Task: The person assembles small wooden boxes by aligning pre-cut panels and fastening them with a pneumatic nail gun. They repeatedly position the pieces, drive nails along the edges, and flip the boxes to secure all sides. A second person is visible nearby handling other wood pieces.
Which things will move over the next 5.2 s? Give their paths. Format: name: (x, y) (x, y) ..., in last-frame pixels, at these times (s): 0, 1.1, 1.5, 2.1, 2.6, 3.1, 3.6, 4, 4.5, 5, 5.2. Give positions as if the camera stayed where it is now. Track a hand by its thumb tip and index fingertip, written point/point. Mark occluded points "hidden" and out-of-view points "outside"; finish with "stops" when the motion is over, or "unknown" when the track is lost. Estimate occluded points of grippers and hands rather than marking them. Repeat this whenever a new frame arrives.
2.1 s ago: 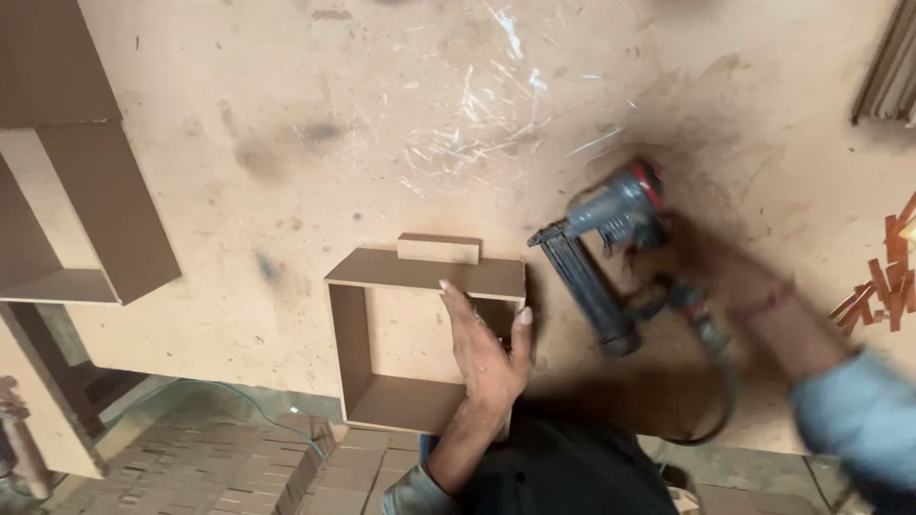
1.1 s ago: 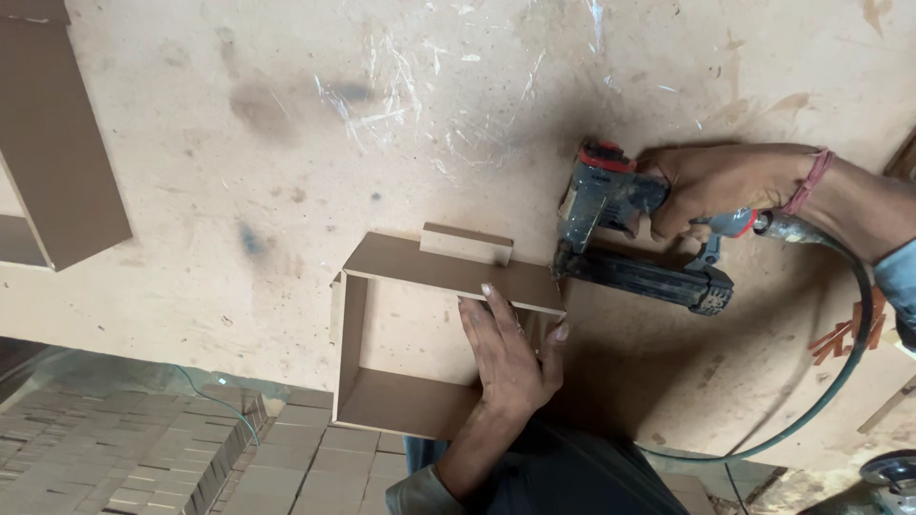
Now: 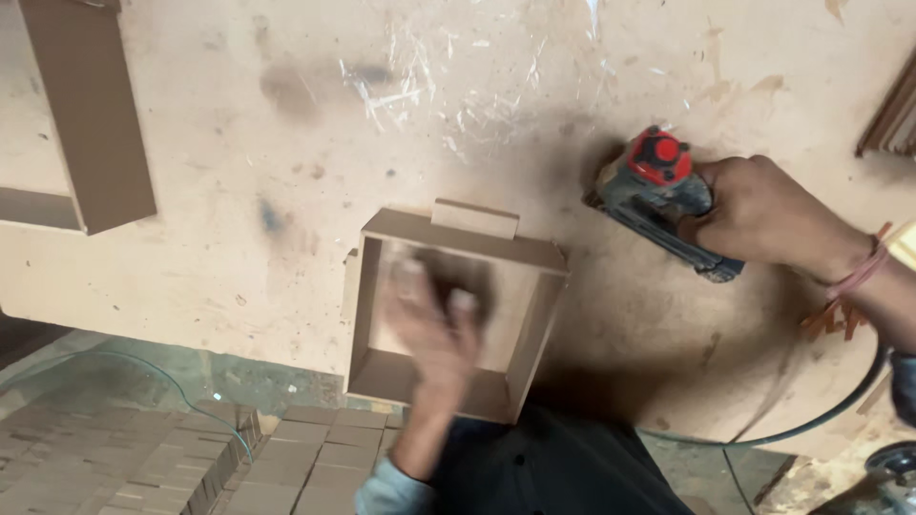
gray and red pneumatic nail gun: (661, 200) (545, 168) (436, 138) (437, 144) (453, 150) (467, 158) (446, 154) (401, 148) (258, 277) (249, 259) (249, 258)
left hand: (463, 288)/(413, 251) (366, 220)/(368, 200) (354, 219)/(356, 206) (368, 219)/(366, 212) (378, 234)/(369, 220) (335, 224)/(303, 200) (314, 222)/(299, 200) (299, 232)/(285, 202) (206, 271)/(167, 221) (203, 219)/(204, 189) (202, 216)/(203, 180)
right hand: (678, 230)/(672, 194) (573, 194)/(570, 182) (442, 148)/(448, 134) (445, 150)/(446, 138) (469, 159)/(462, 138) (493, 176)/(494, 169) (463, 179)/(466, 171) (418, 171)/(408, 146) (209, 350)/(266, 240) (183, 291)/(263, 255) (189, 282)/(263, 252)

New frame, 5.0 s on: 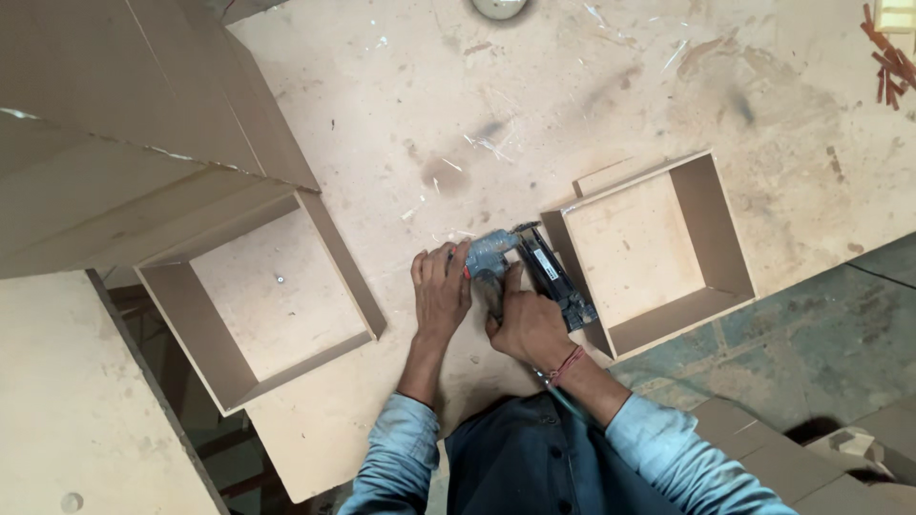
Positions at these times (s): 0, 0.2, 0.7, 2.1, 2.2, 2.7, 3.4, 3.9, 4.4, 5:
gray and red pneumatic nail gun: (518, 272) (517, 270) (513, 266) (513, 251) (512, 249) (617, 266) (812, 334) (749, 242) (723, 215) (740, 214)
left hand: (466, 275)/(466, 241) (465, 272)/(463, 234) (460, 272)/(457, 232) (453, 258)/(455, 215) (451, 256)/(453, 214) (547, 297)/(551, 244) (644, 238)/(674, 194) (734, 166)/(780, 144) (737, 155)/(783, 133) (740, 151)/(782, 130)
right hand: (493, 321)/(524, 263) (491, 314)/(522, 263) (488, 310)/(519, 259) (485, 300)/(520, 242) (483, 301)/(519, 245) (610, 332)/(656, 251) (789, 352)/(818, 338) (753, 249)/(742, 241) (721, 228)/(714, 216) (735, 227)/(729, 214)

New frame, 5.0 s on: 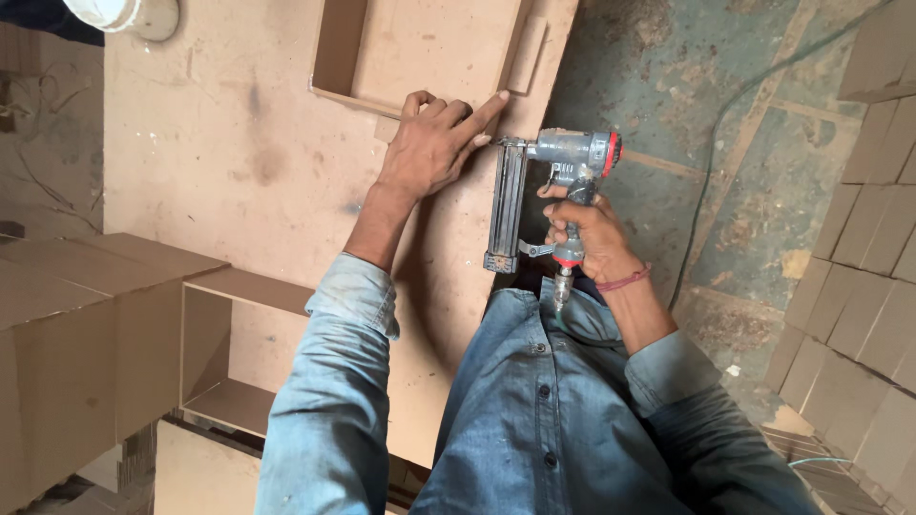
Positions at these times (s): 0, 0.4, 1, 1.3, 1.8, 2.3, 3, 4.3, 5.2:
gray and red pneumatic nail gun: (552, 189) (558, 193) (554, 196) (556, 201) (513, 226) (506, 223) (503, 230) (550, 100) hidden
square wooden box frame: (424, 43) (424, 43) (424, 43) (424, 43) (424, 43) (424, 43) (424, 43) (399, 300) outside
left hand: (484, 137)/(503, 90) (481, 131)/(503, 101) (476, 131)/(503, 107) (436, 143)/(452, 120) (485, 220)/(463, 214) (477, 211)/(458, 204) (473, 220)/(457, 209) (458, 379)/(447, 369) outside
right hand: (551, 211)/(543, 194) (556, 219)/(549, 199) (550, 224)/(547, 204) (569, 226)/(549, 202) (485, 281)/(511, 227) (481, 276)/(504, 227) (481, 288)/(509, 233) (595, 90)/(609, 80) (218, 469)/(184, 440)

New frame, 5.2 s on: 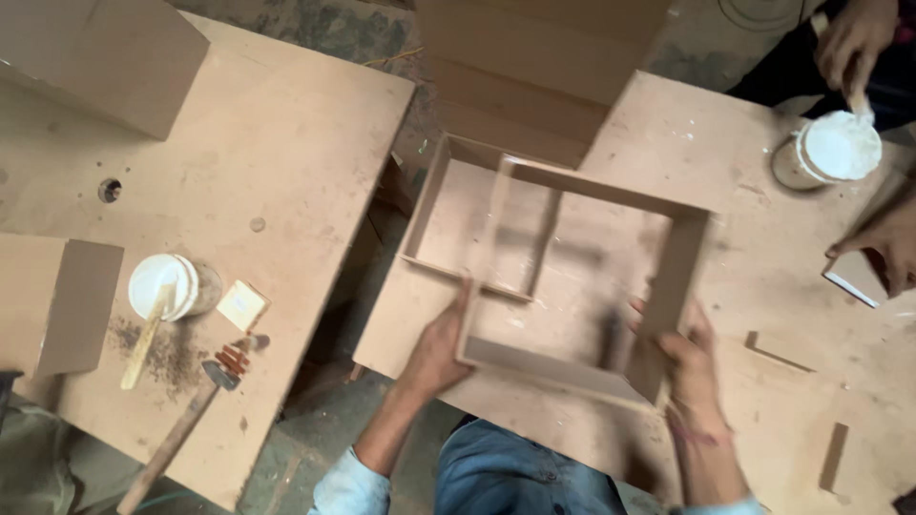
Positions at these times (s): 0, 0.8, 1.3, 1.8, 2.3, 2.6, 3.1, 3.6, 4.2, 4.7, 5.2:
square wooden box frame: (587, 283) (478, 199) (529, 200) (522, 140) stops
rectangular wooden panel: hidden hidden hidden hidden outside outside (759, 419) (738, 382) (737, 374) (751, 407) (755, 416)
rectangular wooden panel: hidden hidden hidden hidden hidden hidden (807, 469) (861, 491) outside stops
wooden panel with glued ends: (863, 275) (863, 275) (863, 275) (863, 275) (863, 275) (863, 275) (863, 275) (863, 275) outside outside (894, 382)
left hand: (480, 358)/(460, 270) (428, 273)/(410, 210) (450, 261)/(439, 242) (542, 366)/(530, 353) (625, 393)/(617, 379) (693, 397)/(699, 385) (766, 418)/(754, 392) (733, 396)/(734, 361) (755, 383)/(740, 356) (762, 373)/(768, 323) (759, 374)/(773, 325)
right hand: (665, 342)/(671, 288) (545, 248)/(546, 209) (638, 254)/(653, 245) outside outside outside (907, 506)/(900, 506) outside outside outside (898, 397)/(881, 367)

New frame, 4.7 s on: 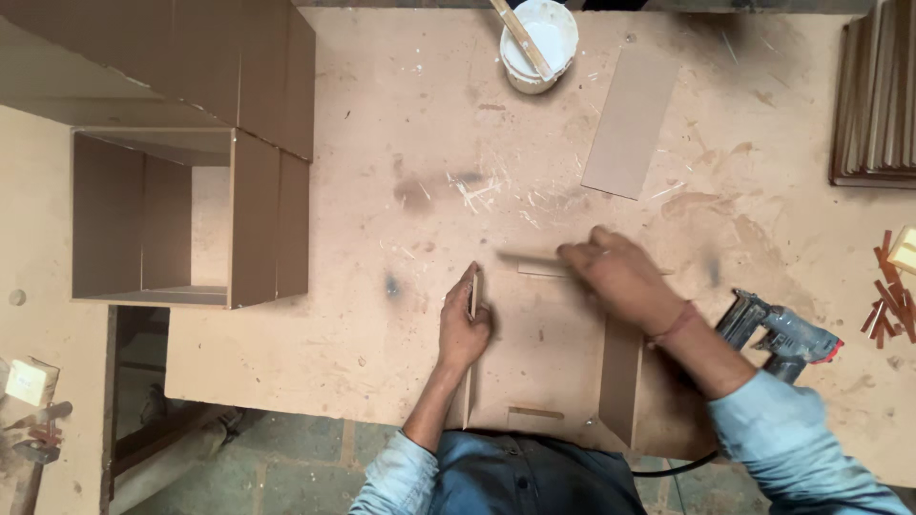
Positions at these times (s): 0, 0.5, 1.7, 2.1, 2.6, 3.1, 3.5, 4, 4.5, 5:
rectangular wooden panel: (471, 348) (473, 355) (466, 349) (474, 340) (474, 340) (525, 328) (513, 329) (512, 333) (529, 326) (545, 328)
rectangular wooden panel: (620, 372) (620, 372) (608, 370) (665, 338) stops
wooden panel with glued ends: (572, 265) (561, 282) (555, 281) (597, 266) stops
wooden panel with glued ends: (630, 123) (630, 123) (630, 123) (655, 108) outside (607, 457) (594, 437) (590, 417) (603, 408) (596, 393)
left hand: (479, 309)/(471, 262) (475, 313)/(474, 264) (479, 304)/(477, 261) (447, 295)/(428, 267) (463, 310)/(470, 282) (495, 443)/(546, 396) (490, 433)/(527, 390) (502, 415)/(520, 391) (512, 405)/(523, 387) (538, 415)/(549, 382)
right hand: (588, 273)/(567, 254) (563, 294)/(546, 274) (622, 320)/(638, 266) (603, 137)/(686, 122) outside/(905, 394) (591, 455)/(586, 449) (581, 433)/(575, 426) (574, 415)/(564, 419) (587, 400)/(594, 397) (605, 406)/(598, 399)

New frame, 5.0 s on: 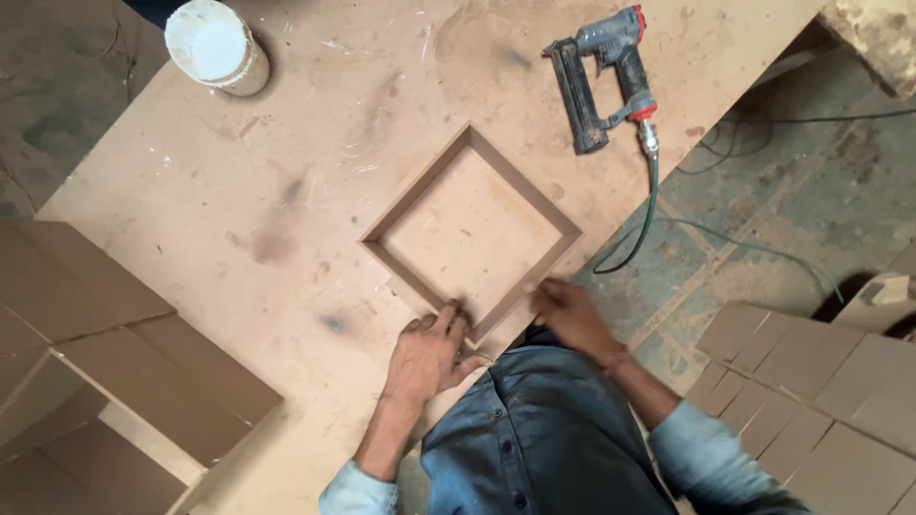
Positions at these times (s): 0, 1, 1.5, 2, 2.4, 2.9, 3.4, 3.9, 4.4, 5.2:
gray and red pneumatic nail gun: (601, 79) (601, 79) (676, 67) (684, 203) (674, 212) (673, 212) (683, 210) (699, 209) (721, 184) (647, 261)
rectangular wooden panel: (418, 286) (440, 164) stops
left hand: (479, 352)/(464, 321) (583, 261)/(577, 209) (588, 241)/(581, 237) (597, 248)/(583, 206) (588, 244)/(579, 206) (587, 245)/(579, 209) (586, 251)/(578, 209) (588, 254)/(579, 211) (590, 254)/(572, 226) (608, 273)/(598, 272)
right hand: (538, 289)/(534, 287) (639, 182)/(635, 178) (665, 103)/(677, 74) (674, 220)/(657, 216) (670, 232)/(651, 225) (670, 232)/(651, 225) (681, 234)/(664, 225) (695, 240)/(679, 227) (712, 188)/(678, 202) (662, 306)/(631, 258)

